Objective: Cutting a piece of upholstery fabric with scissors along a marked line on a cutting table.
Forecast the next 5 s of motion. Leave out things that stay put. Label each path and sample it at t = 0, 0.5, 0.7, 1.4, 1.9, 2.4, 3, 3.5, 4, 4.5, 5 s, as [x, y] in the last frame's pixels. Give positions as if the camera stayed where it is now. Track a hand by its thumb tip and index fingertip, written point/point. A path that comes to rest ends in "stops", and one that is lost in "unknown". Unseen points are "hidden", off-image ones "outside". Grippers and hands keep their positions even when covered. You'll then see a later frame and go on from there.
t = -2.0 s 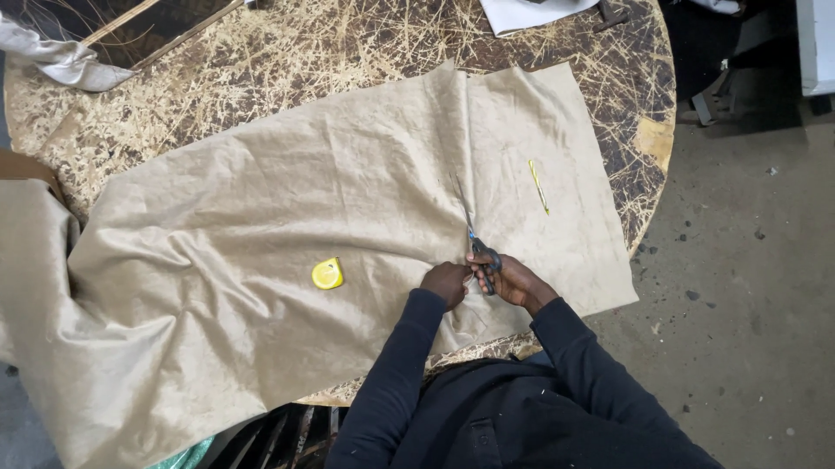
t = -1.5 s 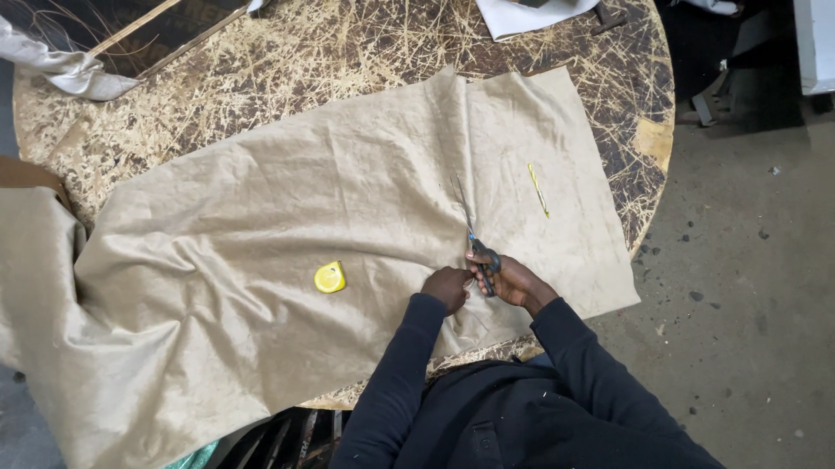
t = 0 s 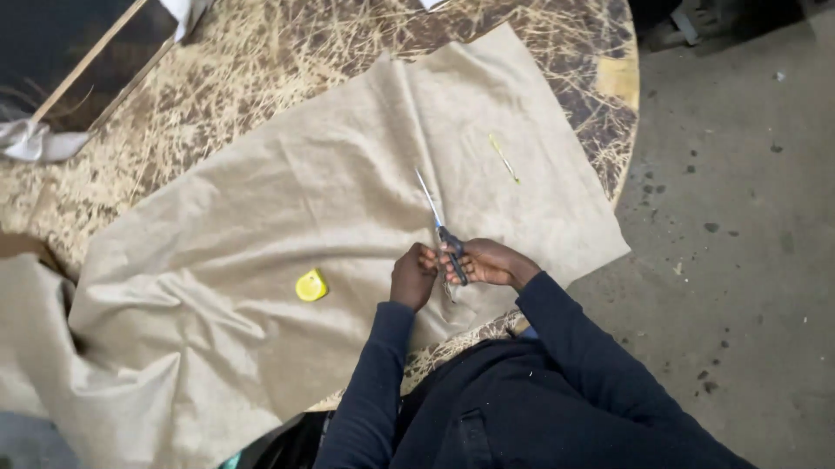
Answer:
black and blue handled scissors: [442, 231] [423, 231] [420, 231] [419, 233] [419, 231] [423, 227] stops
beige upholstery fabric: [307, 254] [283, 258] [284, 257] [285, 263] [281, 264] [280, 265] stops
left hand: [433, 269]/[432, 259] [373, 234]/[344, 225] [369, 239]/[342, 225] [436, 246]/[414, 239] [428, 247]/[417, 243] [429, 251]/[431, 249] [428, 261]/[430, 256] [426, 260]/[428, 260] [425, 264]/[426, 264] [424, 268]/[423, 265] [427, 271]/[426, 267]
right hand: [444, 244]/[444, 262] [425, 244]/[425, 265] [422, 243]/[422, 264] [417, 244]/[427, 271] [414, 256]/[423, 266] [419, 246]/[427, 258] [426, 235]/[423, 259] [435, 236]/[426, 259] [435, 233]/[425, 262] stops

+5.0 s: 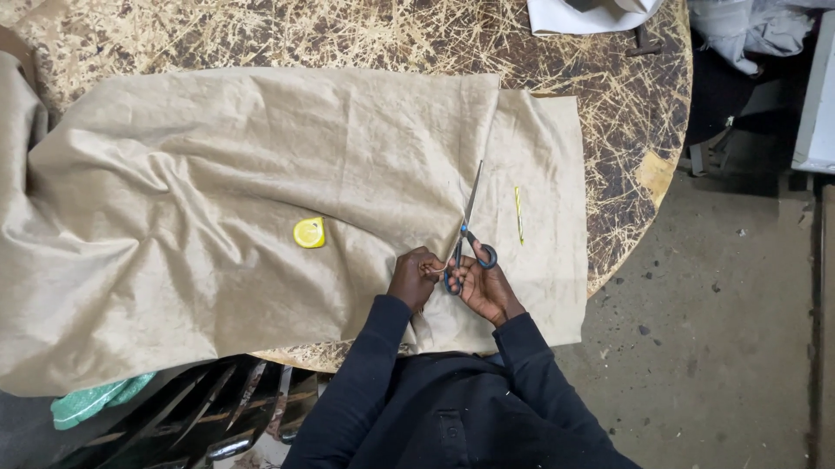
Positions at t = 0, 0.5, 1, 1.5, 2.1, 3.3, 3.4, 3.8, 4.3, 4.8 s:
beige upholstery fabric: [303, 211] [301, 211] [302, 212] [303, 212] [315, 208] [310, 209] [311, 208] [314, 207] stops
left hand: [442, 273]/[444, 268] [439, 276]/[438, 270] [435, 280]/[435, 275] [437, 281]/[433, 276] [430, 286]/[428, 276] [446, 241]/[442, 231] [445, 242]/[444, 235] stops
right hand: [476, 241]/[450, 263] [479, 237]/[449, 259] [479, 236]/[449, 259] [480, 232]/[449, 255] [459, 243]/[444, 261] [463, 245]/[448, 264] [465, 244]/[445, 264] [446, 251]/[433, 263] [460, 238]/[439, 257] [474, 233]/[441, 257]

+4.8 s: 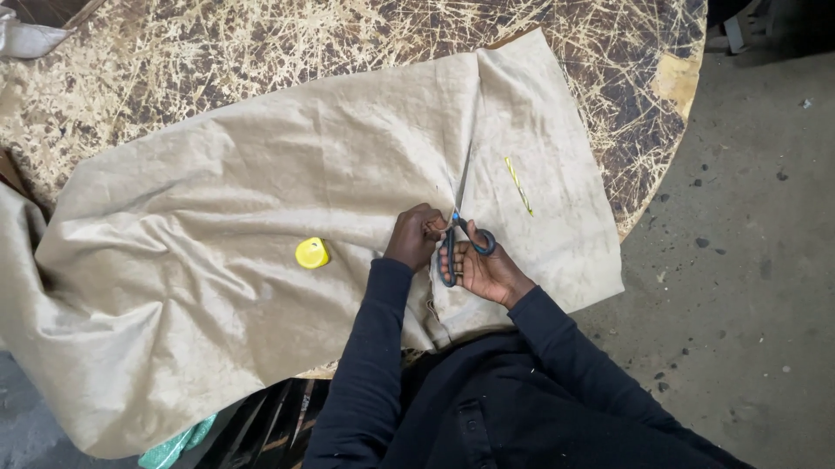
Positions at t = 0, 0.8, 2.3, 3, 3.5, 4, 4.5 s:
left hand: [440, 234]/[441, 232] [441, 234]/[437, 234] [437, 261]/[432, 255] [428, 262]/[426, 251] [442, 245]/[435, 218] [412, 157]/[405, 146] [424, 117]/[407, 101]
right hand: [469, 219]/[442, 251] [468, 216]/[442, 250] [472, 214]/[437, 253] [454, 229]/[436, 257] [453, 243]/[439, 269] [454, 242]/[436, 266] [448, 239]/[438, 258]

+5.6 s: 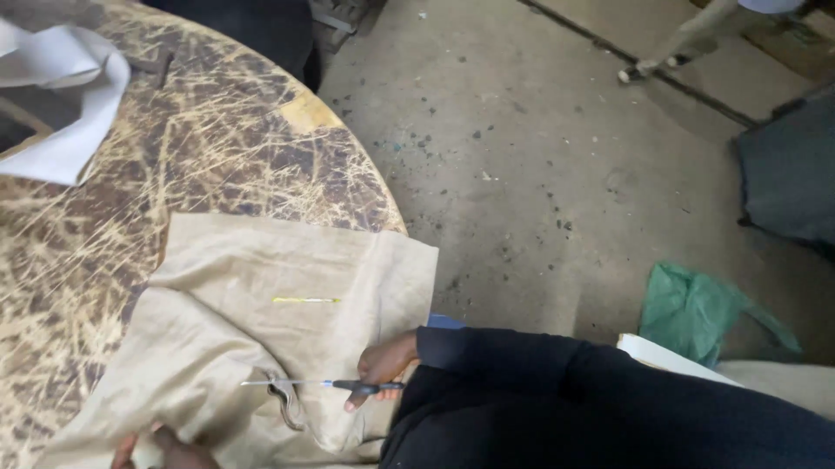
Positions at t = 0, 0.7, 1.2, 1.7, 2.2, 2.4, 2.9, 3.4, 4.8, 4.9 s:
black and blue handled scissors: [329, 383] [341, 214] [285, 187] stops
yellow pen: [307, 300] [307, 300] [307, 300] [322, 272] [337, 245] [341, 233] [383, 201] [394, 212] [220, 172] [194, 201]
right hand: [349, 406]/[383, 398] [369, 239]/[373, 223] [302, 277]/[304, 271] [340, 232]/[350, 224] [344, 251]/[352, 233] [351, 236]/[355, 224] [389, 201]/[398, 188] [402, 205]/[412, 196] [273, 156]/[265, 150] [252, 172]/[247, 167]

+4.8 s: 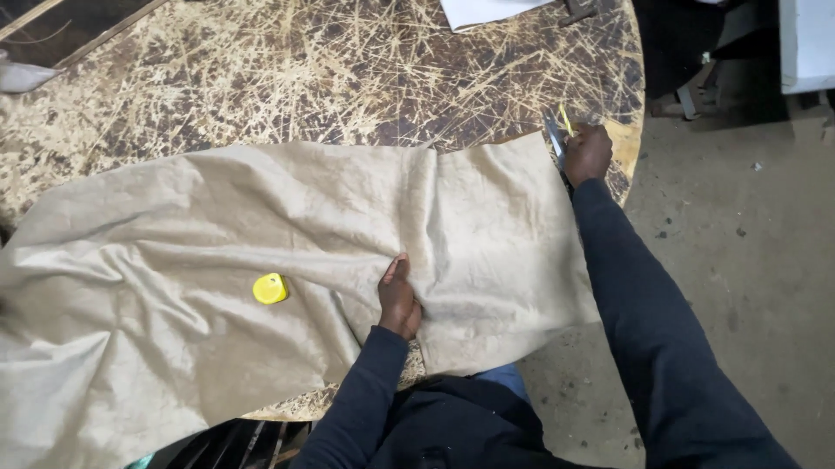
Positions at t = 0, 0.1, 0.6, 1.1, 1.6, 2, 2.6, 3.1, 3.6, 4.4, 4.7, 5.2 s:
black and blue handled scissors: [556, 143] [556, 143] [556, 143] [556, 143] [556, 143] [556, 143] [556, 143] [572, 175] [571, 168] [407, 376] [393, 380] [369, 345]
beige upholstery fabric: [274, 278] [276, 276] [269, 284] [267, 285] [270, 284] [267, 287] [270, 282] [276, 285] [268, 293] [265, 293] stops
yellow pen: [566, 121] [543, 123] [396, 144] [368, 155] [435, 125] [446, 43] stops
left hand: [404, 261]/[405, 254] [406, 257]/[409, 252] [412, 271]/[422, 269] [411, 271]/[420, 270] [418, 271]/[427, 268] [416, 272]/[424, 271] [413, 282]/[419, 283] [414, 281]/[415, 278] [421, 292]/[407, 285] [418, 271]/[419, 259] [395, 273]/[413, 262] [393, 261]/[415, 256]
right hand: [569, 140]/[569, 130] [548, 135]/[548, 128] [393, 168]/[396, 152] [375, 173]/[369, 159] [438, 148]/[435, 127] [410, 149]/[405, 136] [494, 140]/[497, 141] [572, 204]/[577, 206] [578, 188]/[590, 196] [424, 389]/[426, 391] [411, 381]/[416, 395] [382, 344]/[395, 361]

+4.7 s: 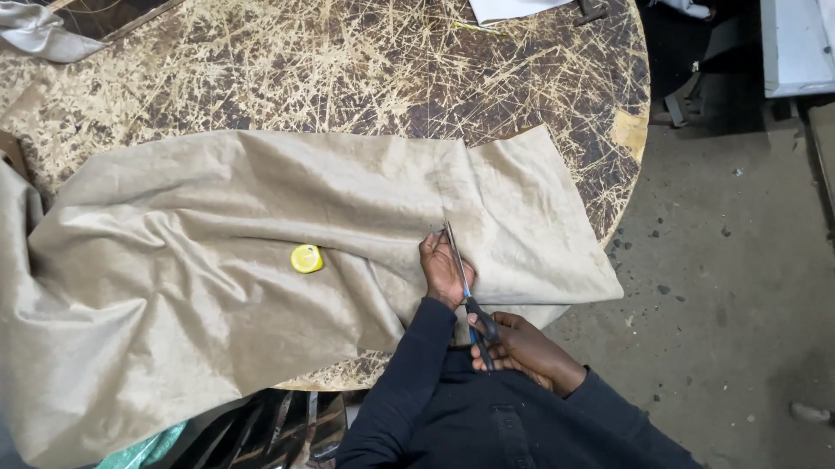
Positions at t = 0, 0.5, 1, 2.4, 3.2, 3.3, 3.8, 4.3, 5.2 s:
black and blue handled scissors: [468, 298] [441, 270] [437, 263] [430, 227] [434, 227] [430, 226] [432, 225] stops
left hand: [433, 235]/[450, 225] [432, 223]/[450, 222] [435, 219]/[445, 221] [437, 220]/[436, 234] [438, 224]/[439, 235] [438, 223]/[439, 234] [440, 224]/[440, 236] [438, 224]/[438, 233] [441, 216]/[441, 230]
right hand: [471, 315]/[472, 332] [441, 283]/[447, 306] [435, 277]/[445, 292] [432, 244]/[429, 268] [435, 244]/[434, 266] [434, 244]/[433, 266] [436, 241]/[436, 265] [437, 244]/[440, 265] [439, 242]/[444, 261]

